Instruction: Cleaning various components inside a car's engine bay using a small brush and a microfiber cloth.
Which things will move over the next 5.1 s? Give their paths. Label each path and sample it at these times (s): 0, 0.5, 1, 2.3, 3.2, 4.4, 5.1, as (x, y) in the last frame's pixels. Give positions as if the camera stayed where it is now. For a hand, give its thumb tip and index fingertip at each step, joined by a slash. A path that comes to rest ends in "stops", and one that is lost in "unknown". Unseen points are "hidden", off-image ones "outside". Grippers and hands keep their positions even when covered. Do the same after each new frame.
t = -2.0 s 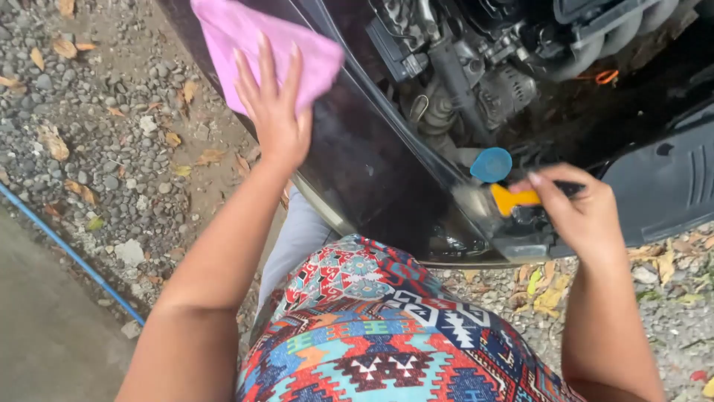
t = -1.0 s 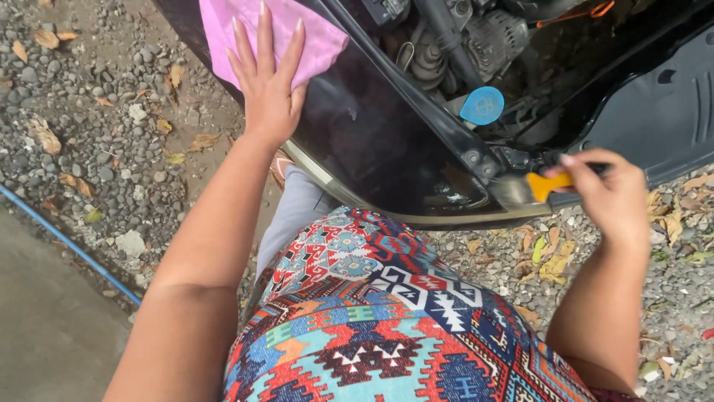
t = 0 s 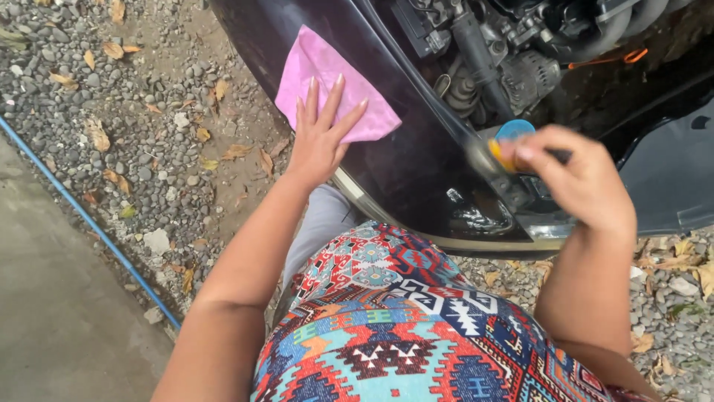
pink microfiber cloth: (331, 89) (207, 160) (208, 240) (202, 79) outside outside outside
small brush with yellow and black handle: (502, 154) (524, 147) hidden (335, 108) (438, 30) (412, 15) (427, 27)
left hand: (345, 138)/(362, 104) (218, 176)/(209, 155) (219, 250)/(208, 234) (221, 97)/(192, 79) outside outside outside
right hand: (528, 151)/(520, 157) (503, 135)/(506, 144) unknown

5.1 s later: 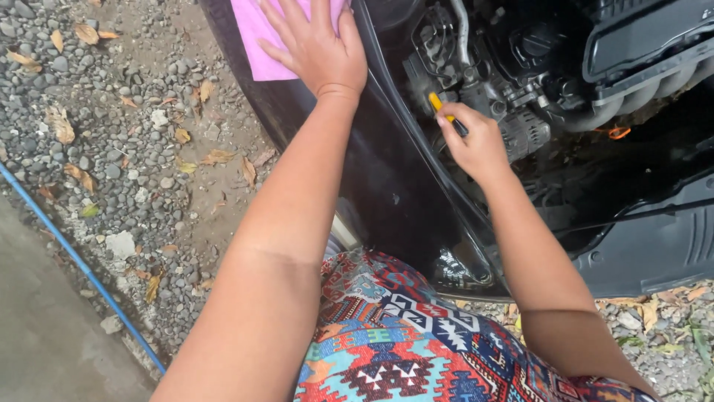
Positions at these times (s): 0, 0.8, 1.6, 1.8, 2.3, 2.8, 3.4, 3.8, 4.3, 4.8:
pink microfiber cloth: (273, 31) (275, 31) (274, 24) (273, 22) (273, 24) (278, 21) (281, 21) (279, 21) (280, 22) (280, 15)
small brush with yellow and black handle: (438, 105) (427, 110) (466, 129) (485, 100) (493, 56) (499, 7) outside outside outside outside
right hand: (442, 116)/(439, 111) (434, 129)/(427, 129) (472, 147)/(466, 142) (489, 125)/(486, 117) (505, 72)/(506, 69) (507, 26)/(505, 24) (498, 5)/outside outside outside (438, 10)/(433, 7)

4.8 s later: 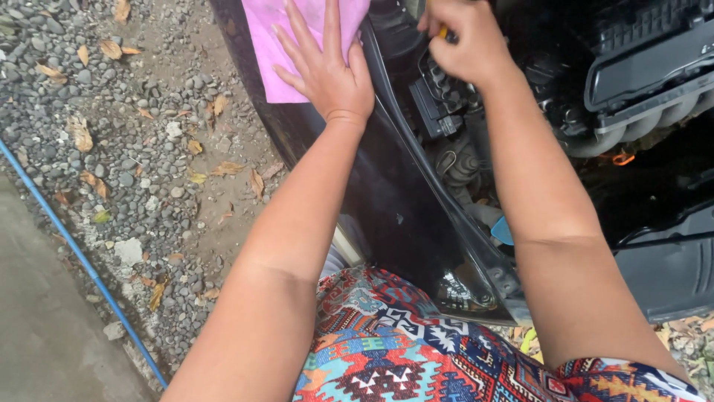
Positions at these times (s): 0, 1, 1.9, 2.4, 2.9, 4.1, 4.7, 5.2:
small brush with yellow and black handle: (430, 16) (464, 28) (461, 132) (442, 150) (435, 131) (465, 148) (509, 146) (516, 136)
right hand: (443, 41)/(438, 38) (457, 46)/(447, 44) (472, 146)/(467, 130) (455, 171)/(443, 155) (441, 158)/(441, 144) (467, 169)/(467, 161) (506, 178)/(503, 176) (520, 161)/(518, 165)

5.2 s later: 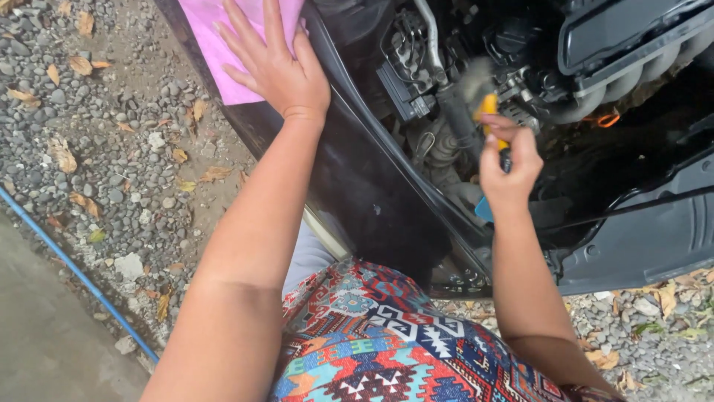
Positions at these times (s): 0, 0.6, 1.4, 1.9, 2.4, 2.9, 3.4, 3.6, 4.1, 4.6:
small brush with yellow and black handle: (488, 112) (467, 123) (439, 154) (507, 115) (509, 143) (533, 144) (489, 145) (455, 153) (445, 146) (450, 165)
right hand: (494, 138)/(493, 142) (474, 151)/(469, 150) (453, 173)/(451, 174) (518, 134)/(521, 135) (526, 152)/(535, 154) (547, 159)/(554, 167) (500, 166)/(504, 168) (467, 167)/(479, 158) (450, 172)/(450, 164) (460, 168)/(468, 165)

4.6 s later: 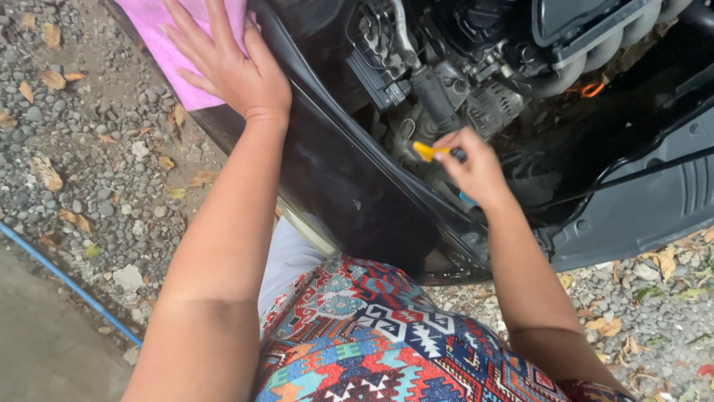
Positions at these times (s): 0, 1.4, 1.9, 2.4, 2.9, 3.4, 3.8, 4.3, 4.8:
pink microfiber cloth: (182, 42) (181, 37) (176, 41) (371, 32) (460, 180) (335, 20) (327, 22) (328, 29) (325, 27)
small brush with yellow and black handle: (427, 152) (461, 93) (473, 92) (480, 104) (500, 110) (498, 99) (479, 86) (494, 80) (470, 92)
left hand: (255, 28)/outside (252, 30)/outside (248, 29)/outside (397, 70)/(413, 27) (449, 186)/(439, 190) (311, 50)/(323, 14) (311, 51)/(322, 27) stops
right hand: (438, 153)/(446, 149) (473, 79)/(484, 76) (481, 78)/(494, 75) (496, 95)/(504, 95) (522, 106)/(526, 106) (527, 96)/(531, 101) (522, 75)/(530, 80) (521, 93)/(528, 95) (487, 111)/(493, 111)

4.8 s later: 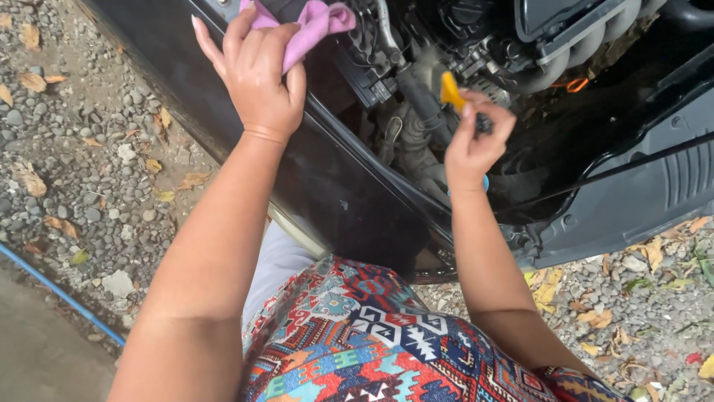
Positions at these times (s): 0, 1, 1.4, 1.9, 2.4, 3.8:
small brush with yellow and black handle: (452, 93) (447, 125) (439, 130) (454, 141) (494, 204) (473, 239)
right hand: (469, 111)/(475, 111) (476, 120)/(487, 120) (457, 134)/(465, 129) (480, 141)/(487, 140) (529, 204)/(539, 207) (518, 257)/(526, 257)

